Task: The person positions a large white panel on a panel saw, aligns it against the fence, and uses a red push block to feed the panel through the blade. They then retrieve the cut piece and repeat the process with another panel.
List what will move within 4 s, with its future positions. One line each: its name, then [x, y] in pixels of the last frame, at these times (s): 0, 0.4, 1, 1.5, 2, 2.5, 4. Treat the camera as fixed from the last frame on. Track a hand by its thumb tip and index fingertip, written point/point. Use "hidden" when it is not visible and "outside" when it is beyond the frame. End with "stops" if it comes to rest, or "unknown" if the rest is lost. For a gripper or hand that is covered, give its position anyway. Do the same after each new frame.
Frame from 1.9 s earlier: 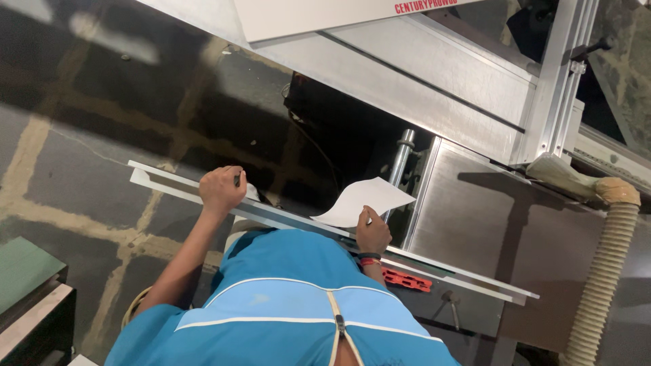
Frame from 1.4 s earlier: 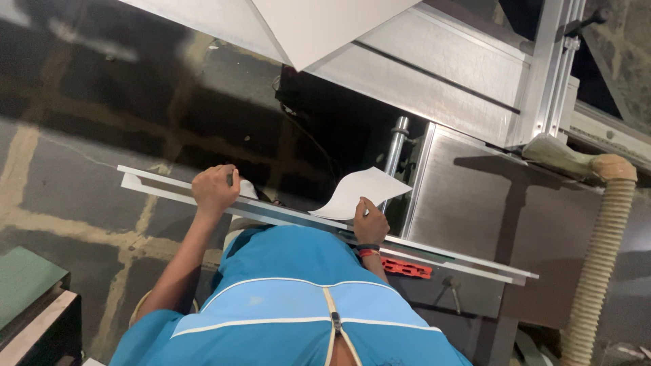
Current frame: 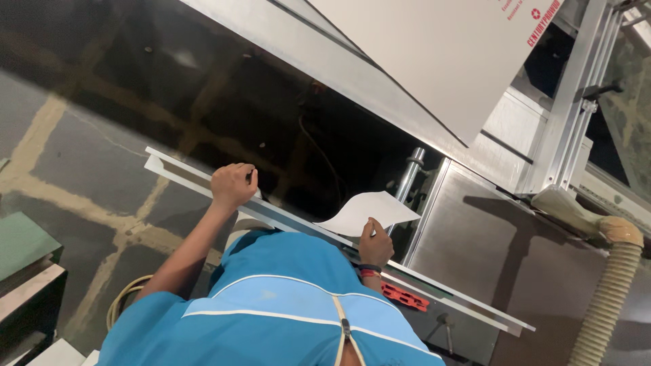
white paper sheets: [367, 212] [368, 210] [368, 212] [369, 212] [367, 212] [363, 214] [304, 178]
left hand: [254, 170]/[252, 169] [254, 170]/[252, 169] [255, 171]/[253, 169] [254, 170]/[253, 167] [254, 171]/[252, 170] [260, 180]/[250, 175] [290, 150]/[290, 137]
right hand: [370, 223]/[371, 218] [370, 222]/[371, 218] [370, 223]/[371, 219] [370, 222]/[371, 218] [369, 223]/[370, 219] [370, 224]/[371, 219] [356, 222]/[369, 209]

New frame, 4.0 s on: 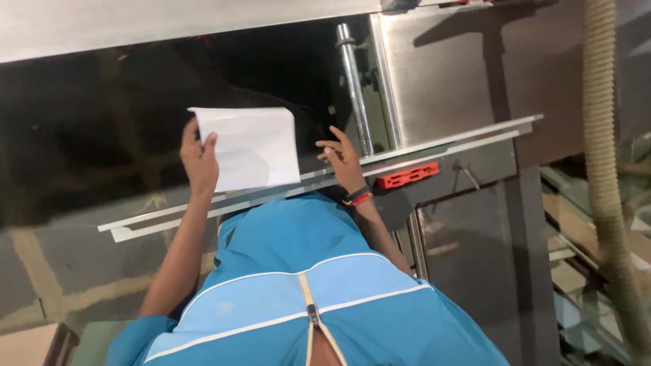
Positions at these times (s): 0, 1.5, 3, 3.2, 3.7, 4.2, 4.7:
white paper sheets: [249, 147] [260, 158] [257, 159] [261, 164] [243, 166] [250, 172] [272, 215]
long aluminium rip fence: [328, 177] [327, 173] [353, 175] [346, 178] [323, 179] [318, 181] [337, 227]
pen with dark cap: hidden hidden [200, 167] [196, 168] [204, 189] [212, 210] [220, 231]
left hand: [214, 134]/[204, 122] [252, 195]/[246, 184] [250, 190]/[243, 194] [251, 190]/[239, 194] [254, 187]/[243, 195] [251, 184]/[235, 193] [264, 241]/[254, 245]
right hand: [326, 149]/[330, 127] [408, 191]/[420, 182] [388, 236]/[377, 233] [373, 230]/[356, 225] [353, 221]/[342, 217] [316, 166]/[326, 174] [332, 214]/[339, 221]

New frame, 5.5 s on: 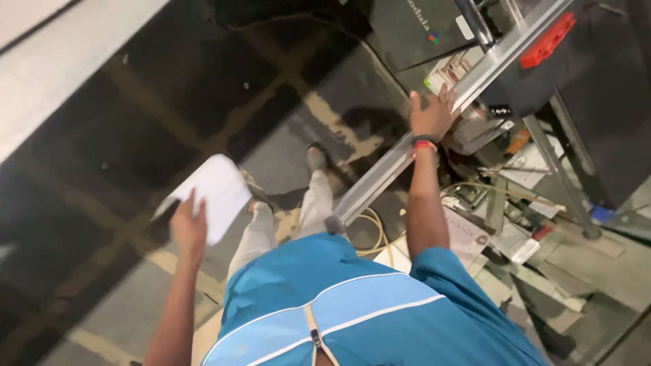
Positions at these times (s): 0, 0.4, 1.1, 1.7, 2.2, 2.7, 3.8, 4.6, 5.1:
white paper sheets: [212, 193] [174, 138] outside outside outside outside outside outside outside
long aluminium rip fence: [460, 100] [469, 90] [522, 42] [536, 33] [571, 2] stops
large white panel with red logo: [20, 15] [20, 15] [20, 15] [20, 15] outside outside outside outside outside
left hand: [207, 200]/[197, 187] [174, 182]/[180, 166] outside outside outside outside outside outside outside
right hand: [412, 93]/[424, 96] [417, 97]/[424, 100] [419, 102]/[422, 100] [432, 78]/[436, 81] outside/[445, 12] outside outside outside outside

